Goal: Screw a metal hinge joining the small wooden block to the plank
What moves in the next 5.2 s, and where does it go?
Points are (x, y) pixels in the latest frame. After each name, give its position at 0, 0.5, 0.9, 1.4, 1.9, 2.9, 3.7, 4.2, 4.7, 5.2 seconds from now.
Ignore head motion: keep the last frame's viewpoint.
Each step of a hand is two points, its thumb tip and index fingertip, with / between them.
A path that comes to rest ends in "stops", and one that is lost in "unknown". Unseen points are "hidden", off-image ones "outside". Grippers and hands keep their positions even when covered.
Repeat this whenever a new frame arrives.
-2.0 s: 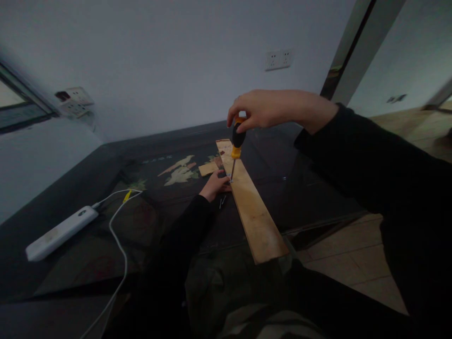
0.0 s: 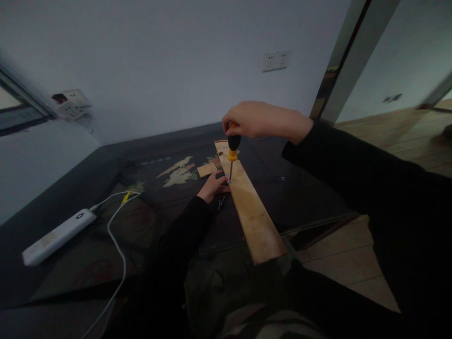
yellow and black screwdriver: (233, 153) (235, 151) (233, 151) (233, 153) (234, 151) (235, 152) (236, 152) (237, 153) (237, 153) (239, 131)
right hand: (228, 133)/(226, 133) (227, 137)/(230, 132) (219, 125)/(230, 124) (230, 130)/(225, 128) (223, 139)/(224, 133) (226, 127)/(233, 124) (228, 128)/(235, 124) (227, 137)/(233, 135) (232, 144)/(234, 141) (236, 124)/(238, 117)

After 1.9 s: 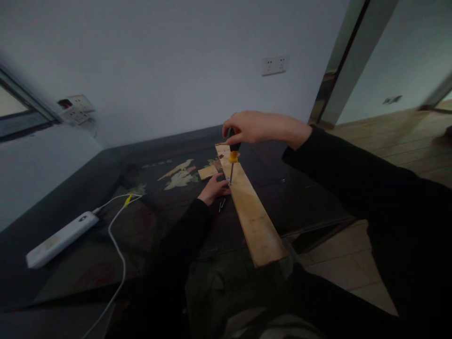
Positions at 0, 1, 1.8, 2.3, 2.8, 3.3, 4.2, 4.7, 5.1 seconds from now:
yellow and black screwdriver: (234, 154) (235, 156) (236, 156) (237, 156) (237, 156) (239, 135) (261, 165) (258, 171) (258, 171)
right hand: (223, 143)/(224, 137) (226, 131)/(232, 128) (228, 132)/(234, 128) (226, 141)/(233, 139) (232, 147)/(233, 145) (235, 128)/(237, 122) (259, 169)/(258, 167) (258, 178)/(254, 169) (258, 178)/(254, 168)

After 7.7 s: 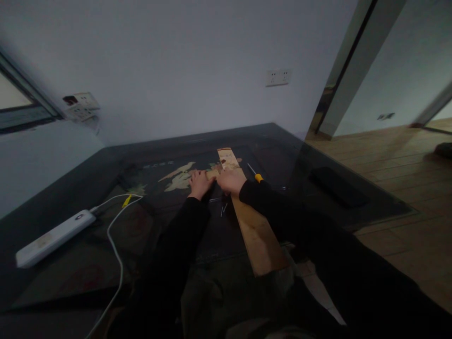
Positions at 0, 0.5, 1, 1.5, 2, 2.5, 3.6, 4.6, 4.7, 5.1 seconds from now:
small wooden block: (210, 174) (210, 175) (208, 174) (216, 187) (218, 187) stops
small metal screw: hidden hidden hidden hidden hidden hidden (232, 176) (229, 179) (229, 180) (226, 183)
left hand: (213, 177)/(207, 173) (212, 179)/(205, 174) (210, 175)/(206, 171) (217, 184)/(219, 181) (219, 186)/(221, 181) stops

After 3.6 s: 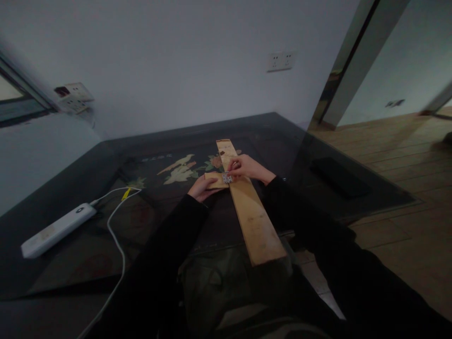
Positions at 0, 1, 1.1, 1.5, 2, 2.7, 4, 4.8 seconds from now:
yellow and black screwdriver: (259, 169) (259, 169) (259, 169) (259, 169) (259, 169) (259, 169) (259, 170) (261, 152)
small metal screw: (230, 168) (226, 171) (227, 171) (224, 175) stops
right hand: (229, 175)/(230, 172) (229, 171)/(227, 171) (228, 171)/(226, 171) (224, 171)/(221, 172) (224, 173)/(220, 174) (223, 174)/(220, 173) (261, 178)/(259, 166) (273, 142)/(276, 142)

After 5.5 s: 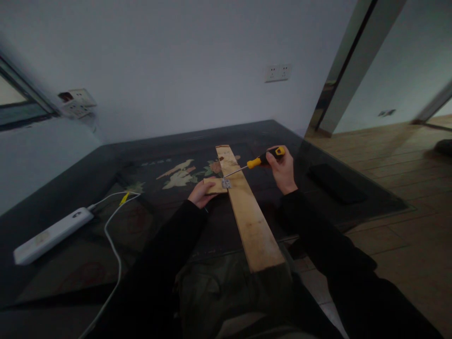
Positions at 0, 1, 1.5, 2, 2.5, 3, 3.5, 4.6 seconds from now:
yellow and black screwdriver: (256, 162) (248, 156) (231, 148) (230, 149) (231, 148) (230, 149) (230, 151) (227, 154)
right hand: (266, 153)/(270, 152) (254, 147)/(258, 142) (226, 141)/(231, 127) (225, 143)/(223, 131) (224, 140)/(225, 132) (222, 137)/(230, 133) (223, 144)/(226, 142) (220, 149)/(221, 140)

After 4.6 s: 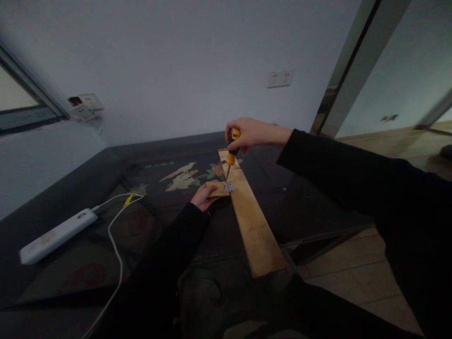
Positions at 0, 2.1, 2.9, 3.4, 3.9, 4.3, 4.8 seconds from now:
yellow and black screwdriver: (232, 157) (221, 157) (211, 162) stops
left hand: (219, 186)/(219, 180) (225, 191)/(219, 181) (226, 198)/(224, 184) stops
right hand: (225, 152)/(226, 144) (209, 148)/(214, 139) (199, 158)/(203, 145) (193, 157)/(188, 148) (191, 158)/(190, 148) (190, 153)/(191, 147) (189, 155)/(190, 152)

